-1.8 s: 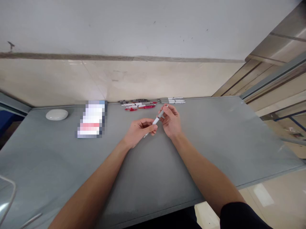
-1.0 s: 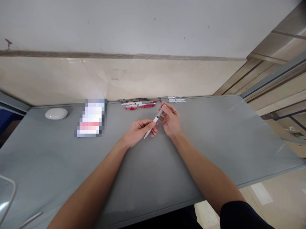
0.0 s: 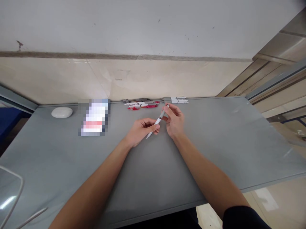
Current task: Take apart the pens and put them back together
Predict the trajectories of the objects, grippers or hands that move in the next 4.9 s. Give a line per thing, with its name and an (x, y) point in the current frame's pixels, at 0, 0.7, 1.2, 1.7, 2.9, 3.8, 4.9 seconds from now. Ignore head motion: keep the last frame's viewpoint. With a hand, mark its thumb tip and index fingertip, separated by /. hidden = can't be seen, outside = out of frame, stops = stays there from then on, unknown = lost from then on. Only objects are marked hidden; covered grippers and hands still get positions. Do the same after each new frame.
grey pen grip section: (164, 111) (164, 112) (164, 113) (163, 114) (163, 113) (162, 113) (168, 105)
right hand: (165, 107)/(167, 106) (166, 108)/(166, 107) (166, 108)/(167, 108) (164, 109)/(166, 109) (164, 108)/(166, 107) (164, 108)/(165, 107) (172, 101)/(172, 98)

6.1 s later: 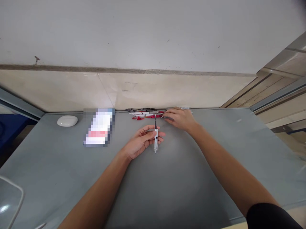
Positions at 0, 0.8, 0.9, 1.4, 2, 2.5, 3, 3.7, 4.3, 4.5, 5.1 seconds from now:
white pen barrel: (156, 141) (156, 140) (155, 139) (158, 139) (155, 143) (153, 144) (147, 142) stops
black ink refill: (156, 127) (156, 126) (156, 126) (159, 124) (163, 134) (165, 134) (171, 135) (168, 139) stops
left hand: (156, 132)/(158, 129) (157, 132)/(159, 129) (157, 131)/(159, 128) (161, 130)/(163, 126) (162, 141)/(163, 135) (162, 142)/(162, 142) (146, 132)/(150, 131) (147, 136)/(149, 130) stops
right hand: (167, 118)/(163, 117) (170, 118)/(166, 116) (170, 118)/(165, 115) (171, 124)/(169, 120) (169, 131)/(168, 126) (172, 126)/(172, 124) (179, 123)/(176, 120) (171, 131)/(165, 128) (169, 133)/(166, 130) (169, 133)/(166, 130) (171, 131)/(168, 128)

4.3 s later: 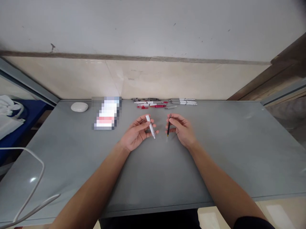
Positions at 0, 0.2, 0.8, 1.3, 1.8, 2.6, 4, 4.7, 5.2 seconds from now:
right hand: (171, 119)/(168, 117) (171, 119)/(168, 117) (173, 117)/(170, 116) (174, 116)/(171, 115) (174, 117)/(172, 115) (175, 118)/(173, 117) (170, 121)/(170, 118) (167, 124)/(169, 121) (167, 124)/(169, 121)

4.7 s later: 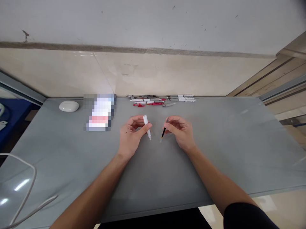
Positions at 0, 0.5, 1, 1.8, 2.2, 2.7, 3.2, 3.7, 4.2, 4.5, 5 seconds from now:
white pen barrel: (148, 127) (148, 128) (145, 127) (151, 129) (148, 126) (146, 125) (150, 128) (157, 129) (162, 131) (162, 131) (158, 130)
black ink refill: (164, 130) (163, 131) (172, 130) (166, 128) (167, 127) (168, 127) (168, 130) (177, 128) (189, 120) (176, 124) (167, 124)
left hand: (151, 124)/(146, 118) (152, 124)/(146, 119) (145, 121)/(143, 116) (152, 128)/(150, 120) (148, 123)/(146, 117) (146, 122)/(144, 116) (152, 126)/(150, 119) (163, 132)/(165, 125) (169, 132)/(172, 130) (170, 131)/(173, 127) (165, 131)/(167, 129)
right hand: (166, 125)/(167, 121) (165, 124)/(167, 121) (174, 119)/(172, 116) (170, 120)/(171, 117) (172, 118)/(173, 117) (172, 119)/(175, 118) (172, 122)/(174, 120) (187, 119)/(187, 116) (204, 113)/(204, 111) (186, 120)/(187, 117) (174, 119)/(174, 119)

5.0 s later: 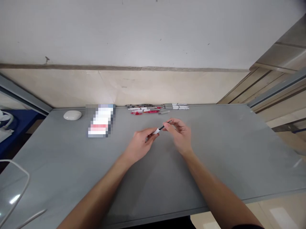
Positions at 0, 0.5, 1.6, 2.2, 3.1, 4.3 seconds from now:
white pen barrel: (153, 135) (147, 131) (144, 130) (142, 131) (144, 127) hidden
grey pen grip section: (164, 113) (164, 113) (164, 113) (161, 122) (166, 119) (172, 111)
black ink refill: (161, 128) (149, 121) (139, 117) (138, 118) (152, 120) hidden
left hand: (159, 135)/(161, 134) (150, 129)/(152, 127) (144, 125)/(144, 121) (142, 126)/(144, 122) (151, 128)/(153, 129) unknown
right hand: (166, 124)/(166, 124) (160, 118)/(161, 114) (165, 115)/(160, 113) (162, 122)/(161, 118) (167, 118)/(168, 114) (172, 111)/(175, 108)

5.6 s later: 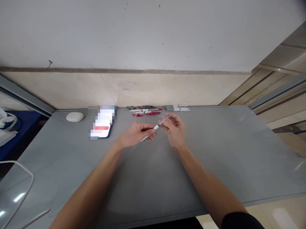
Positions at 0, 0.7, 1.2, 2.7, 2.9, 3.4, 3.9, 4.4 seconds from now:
left hand: (156, 130)/(157, 135) (159, 130)/(160, 139) (159, 131)/(158, 138) (159, 131)/(157, 138) (159, 131)/(158, 139) (160, 133)/(159, 142) (159, 132)/(158, 140) (160, 134)/(160, 140)
right hand: (164, 119)/(167, 116) (170, 118)/(172, 117) (170, 119)/(171, 117) (170, 118)/(172, 119) stops

